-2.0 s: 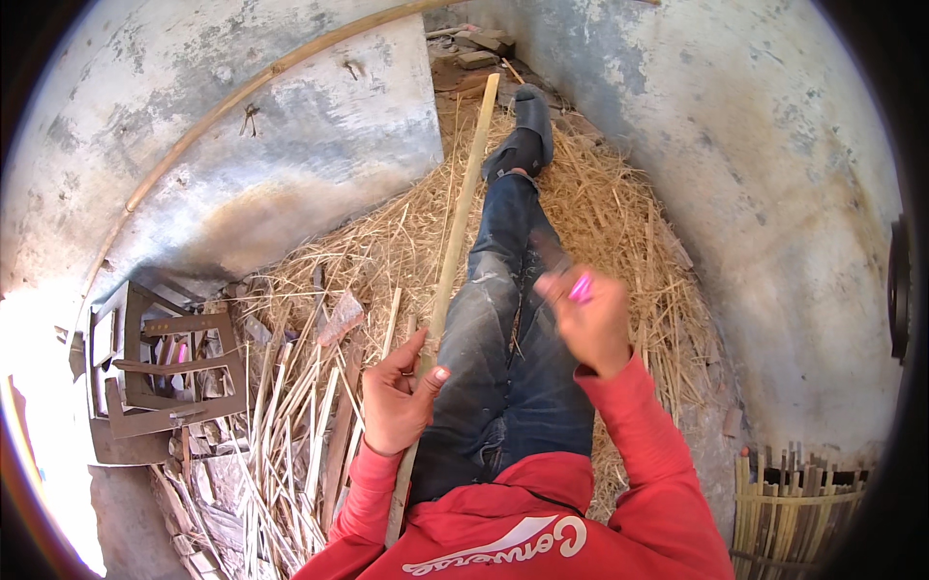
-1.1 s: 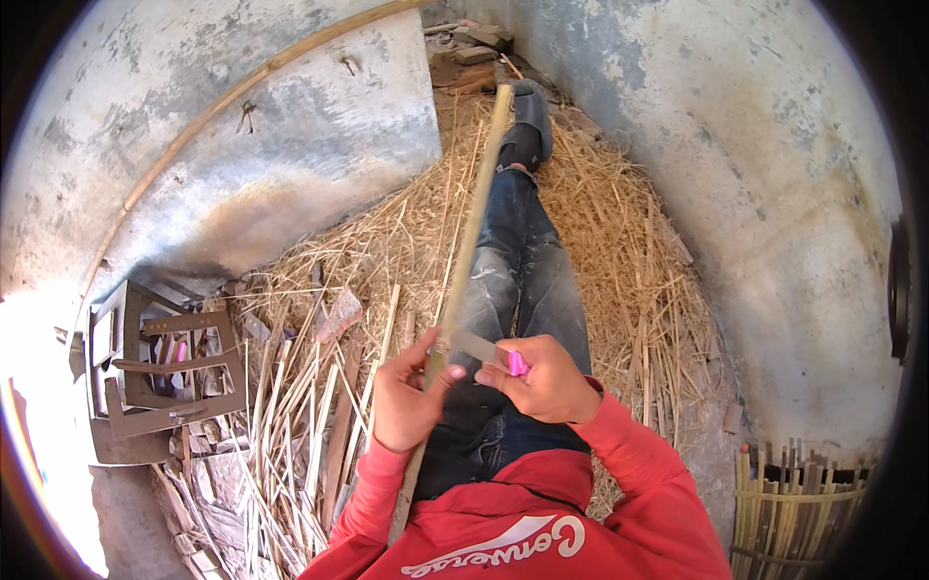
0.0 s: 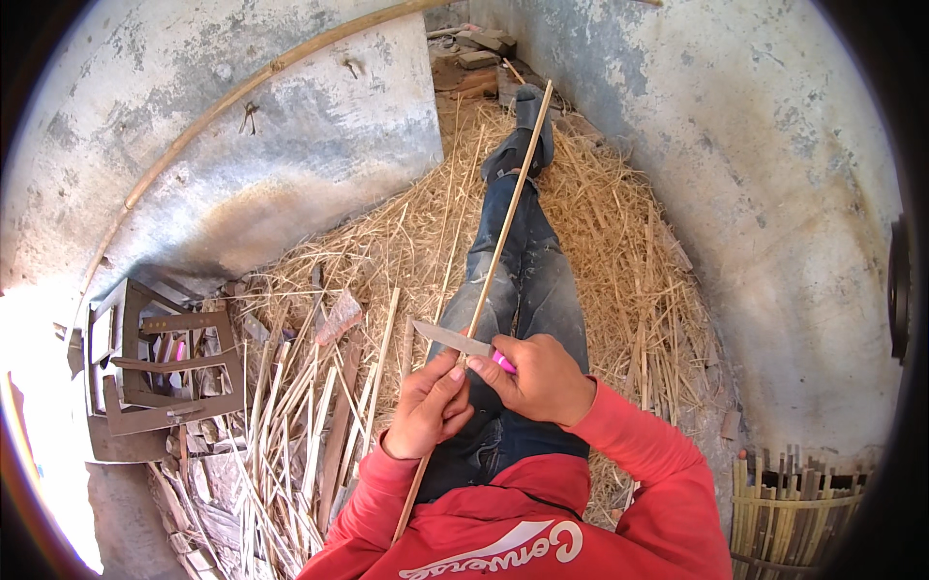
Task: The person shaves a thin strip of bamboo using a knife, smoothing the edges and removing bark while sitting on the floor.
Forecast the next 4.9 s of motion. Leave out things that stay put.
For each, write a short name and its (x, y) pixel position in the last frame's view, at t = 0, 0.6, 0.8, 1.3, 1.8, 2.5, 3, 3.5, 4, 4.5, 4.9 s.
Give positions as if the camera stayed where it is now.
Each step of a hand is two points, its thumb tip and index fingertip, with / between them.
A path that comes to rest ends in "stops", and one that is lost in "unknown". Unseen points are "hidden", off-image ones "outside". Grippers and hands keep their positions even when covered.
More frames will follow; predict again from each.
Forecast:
thin bamboo strip: (476, 319) (501, 346) (464, 332) (486, 319) (478, 325) (473, 339) (459, 343) (502, 341) (505, 350) (488, 348) (501, 353)
knife with pink handle: (488, 352) (594, 186) (653, 169) (525, 247) (502, 322) (504, 285) (491, 328) (581, 173) (607, 177) (591, 181) (584, 167)
left hand: (456, 368)/(474, 342) (463, 439)/(476, 401) (429, 427)/(444, 388) (453, 401)/(467, 356) (462, 378)/(469, 333) (449, 406)/(457, 363) (444, 402)/(450, 358) (461, 432)/(473, 393) (468, 433)/(480, 390) (466, 432)/(464, 387) (479, 446)/(471, 400)
right hand: (473, 367)/(501, 369) (592, 190)/(604, 236) (646, 167)/(645, 208) (489, 283)/(490, 294) (489, 336)/(517, 349) (485, 297)/(513, 324) (470, 333)/(505, 347) (583, 174)/(593, 220) (573, 176)/(572, 191) (607, 177)/(587, 202) (591, 166)/(589, 196)

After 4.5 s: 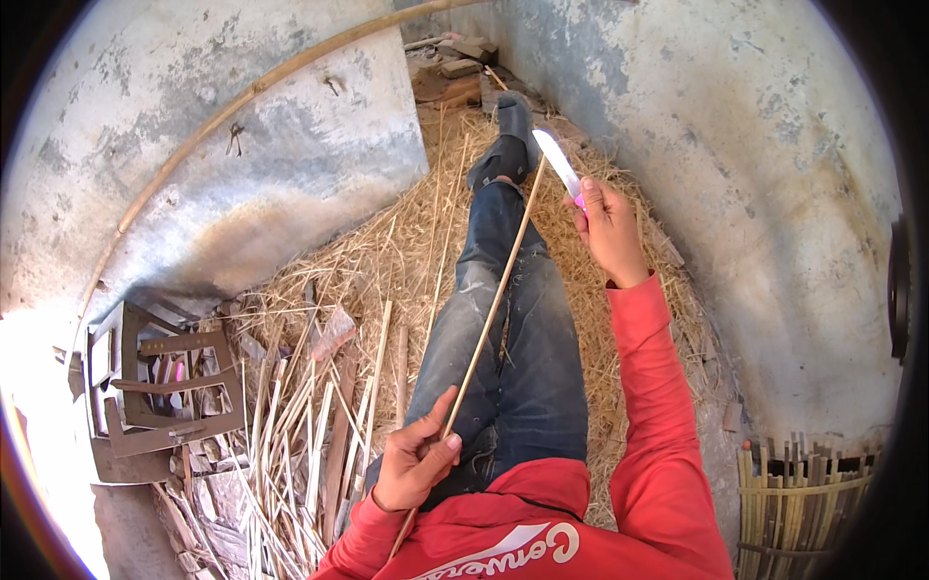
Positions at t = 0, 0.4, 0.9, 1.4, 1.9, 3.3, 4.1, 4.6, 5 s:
thin bamboo strip: (476, 357) (490, 361) (472, 370) (482, 353) (450, 351) (461, 351) (447, 352) (443, 346) (452, 351)
knife with pink handle: (572, 184) (565, 171) (504, 276) (560, 156) (455, 328) (500, 258) (463, 285) (439, 354) (466, 311)
left hand: (459, 440)/(455, 396) (472, 454)/(462, 408) (461, 448)/(450, 406) (464, 452)/(455, 406) (450, 428)/(435, 387) (425, 435)/(437, 402) (418, 423)/(429, 391) (415, 410)/(426, 384) (420, 412)/(434, 397)
right hand: (588, 180)/(569, 205) (571, 169)/(571, 200) (514, 275)/(516, 302) (571, 150)/(569, 195) (465, 323)/(477, 342) (506, 262)/(503, 283) (478, 278)/(480, 300) (456, 339)/(461, 359) (468, 319)/(470, 341)

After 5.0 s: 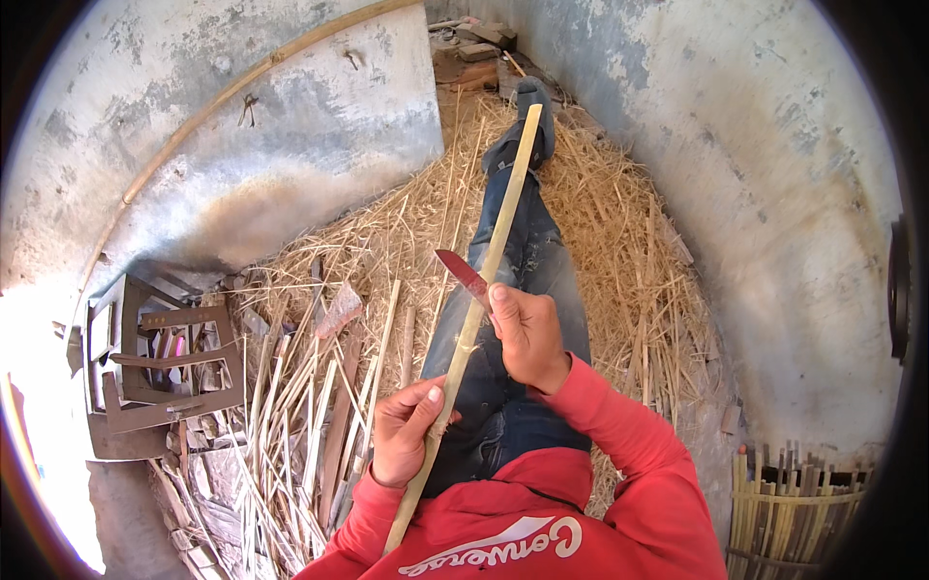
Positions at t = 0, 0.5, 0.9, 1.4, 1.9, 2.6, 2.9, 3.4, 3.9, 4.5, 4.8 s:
thin bamboo strip: (467, 333) (451, 319) (457, 316) (462, 317) (455, 325) (451, 322) (451, 325) (444, 326) (496, 332) (497, 322) (474, 328)
knife with pink handle: (485, 293) (444, 368) (437, 387) (476, 331) (481, 349) (482, 365) (462, 373) (542, 304) (572, 182) (550, 199) (479, 297)
left hand: (433, 394)/(447, 380) (416, 376)/(434, 366) (422, 369)/(444, 356) (430, 363)/(444, 350) (429, 363)/(441, 356) (440, 373)/(445, 358) (442, 376)/(447, 360) (431, 373)/(443, 355) (464, 412)/(472, 376) (453, 396)/(473, 380) (438, 389)/(457, 377)
right hand: (488, 300)/(486, 324) (457, 350)/(460, 365) (447, 389)/(455, 403) (446, 368)/(459, 345) (455, 383)/(470, 374) (465, 393)/(477, 396) (448, 405)/(452, 402) (519, 337)/(521, 340) (584, 188)/(583, 221) (559, 206)/(548, 231) (501, 289)/(498, 301)

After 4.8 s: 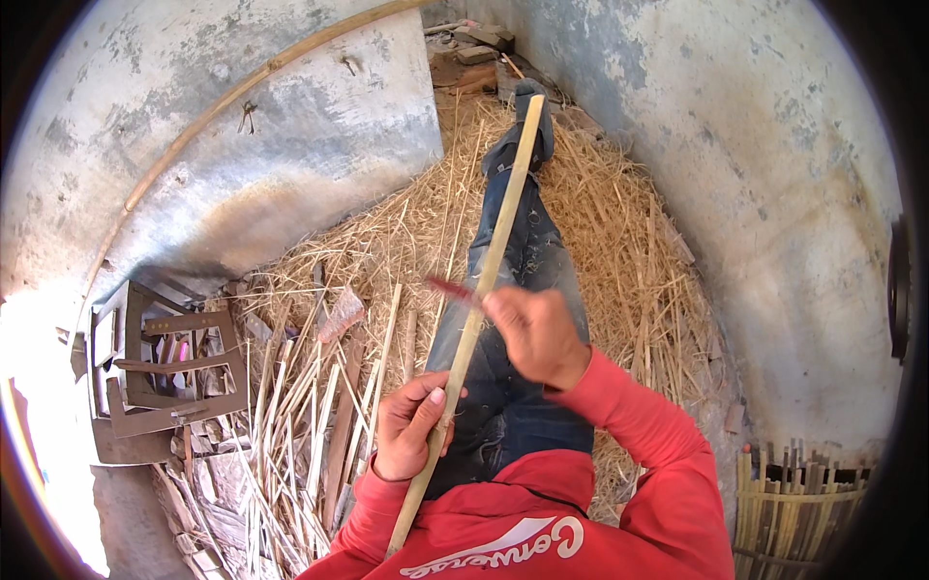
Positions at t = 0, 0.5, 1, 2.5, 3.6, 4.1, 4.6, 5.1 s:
thin bamboo strip: (472, 331) (473, 326) (464, 320) (454, 323) (442, 320) (436, 321) (405, 331) (466, 329)
knife with pink handle: (476, 300) (499, 251) (513, 208) (460, 299) (431, 366) (457, 364) (487, 382) (624, 241)
left hand: (436, 391)/(456, 380) (443, 396)/(466, 391) (423, 391)/(445, 398) (425, 383)/(447, 384) (417, 370)/(424, 378) (416, 363)/(426, 370) (396, 353)/(404, 361) (446, 373)/(447, 380)
right hand: (498, 292)/(495, 303) (511, 251)/(516, 279) (526, 207)/(526, 236) (482, 282)/(482, 303) (443, 377)/(443, 383) (441, 384)/(464, 387) (479, 416)/(489, 408) (578, 250)/(576, 278)

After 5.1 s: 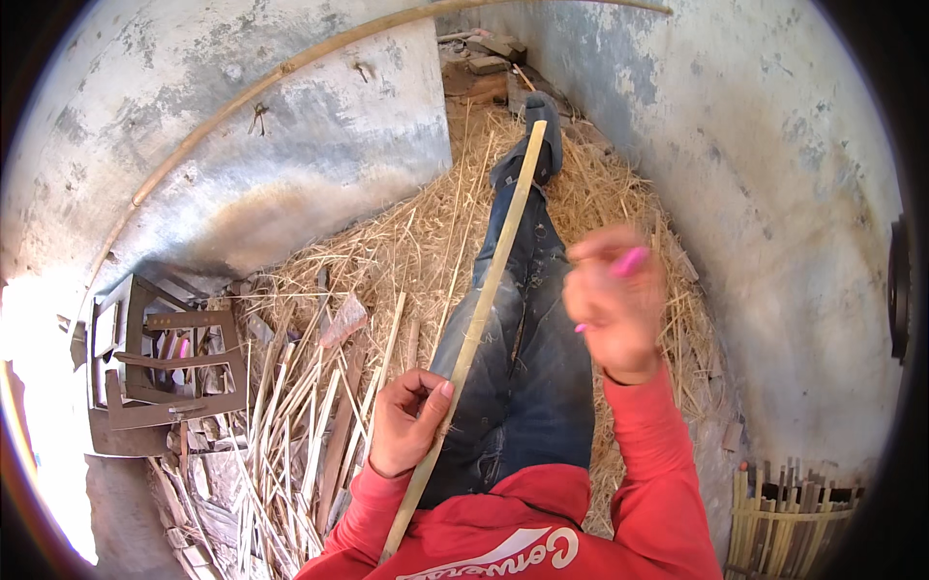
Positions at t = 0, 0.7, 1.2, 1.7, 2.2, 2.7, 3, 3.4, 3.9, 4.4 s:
knife with pink handle: (629, 262) (814, 400) (806, 429) (813, 444) (815, 446) (808, 434) (821, 414) (829, 421) (831, 423) (819, 440)
right hand: (584, 270)/(581, 298) (820, 449)/(803, 338) (810, 475)/(800, 374) (814, 510)/(821, 392) (811, 510)/(795, 403) (809, 505)/(776, 390) (820, 498)/(802, 352) (812, 520)/(795, 358) (816, 516)/(817, 368) (812, 526)/(801, 392)

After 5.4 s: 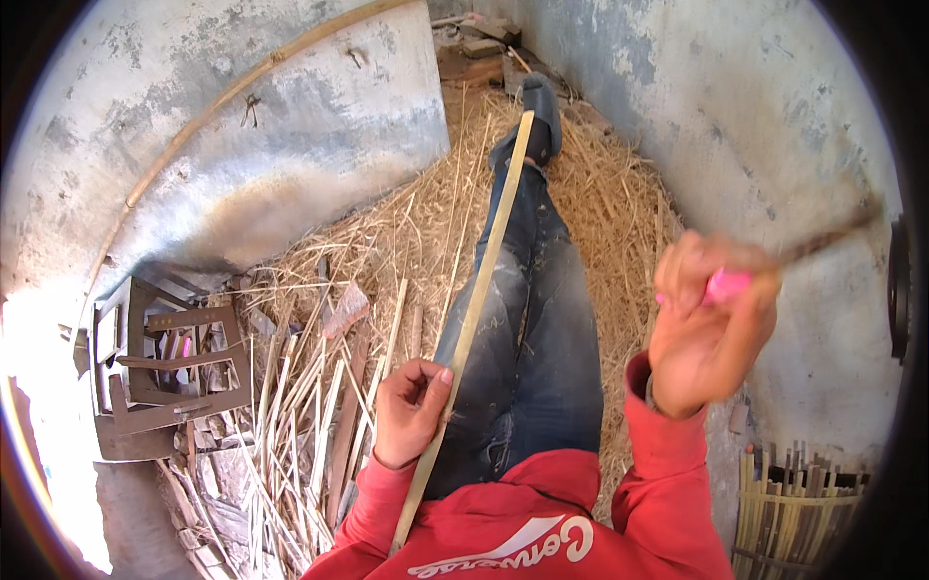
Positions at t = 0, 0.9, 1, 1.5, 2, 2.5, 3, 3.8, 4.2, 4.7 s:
knife with pink handle: (758, 270) (490, 278) (490, 288) (498, 273) (438, 401) (482, 303) (487, 354) (485, 289) (490, 299) (491, 290)
left hand: (448, 375)/(449, 382) (456, 379)/(463, 383) (456, 381)/(464, 386) (445, 374)/(459, 379) (429, 366)/(452, 357) (438, 371)/(456, 358) (454, 372)/(474, 374) (444, 377)/(455, 386) (449, 386)/(460, 397) (445, 386)/(457, 395)
right hand: (777, 298)/(706, 261) (506, 274)/(517, 294) (510, 276)/(522, 297) (498, 294)/(514, 315) (454, 389)/(477, 399) (494, 327)/(490, 336) (477, 360)/(506, 359) (468, 307)/(498, 312) (479, 310)/(506, 315) (493, 315)/(506, 310)

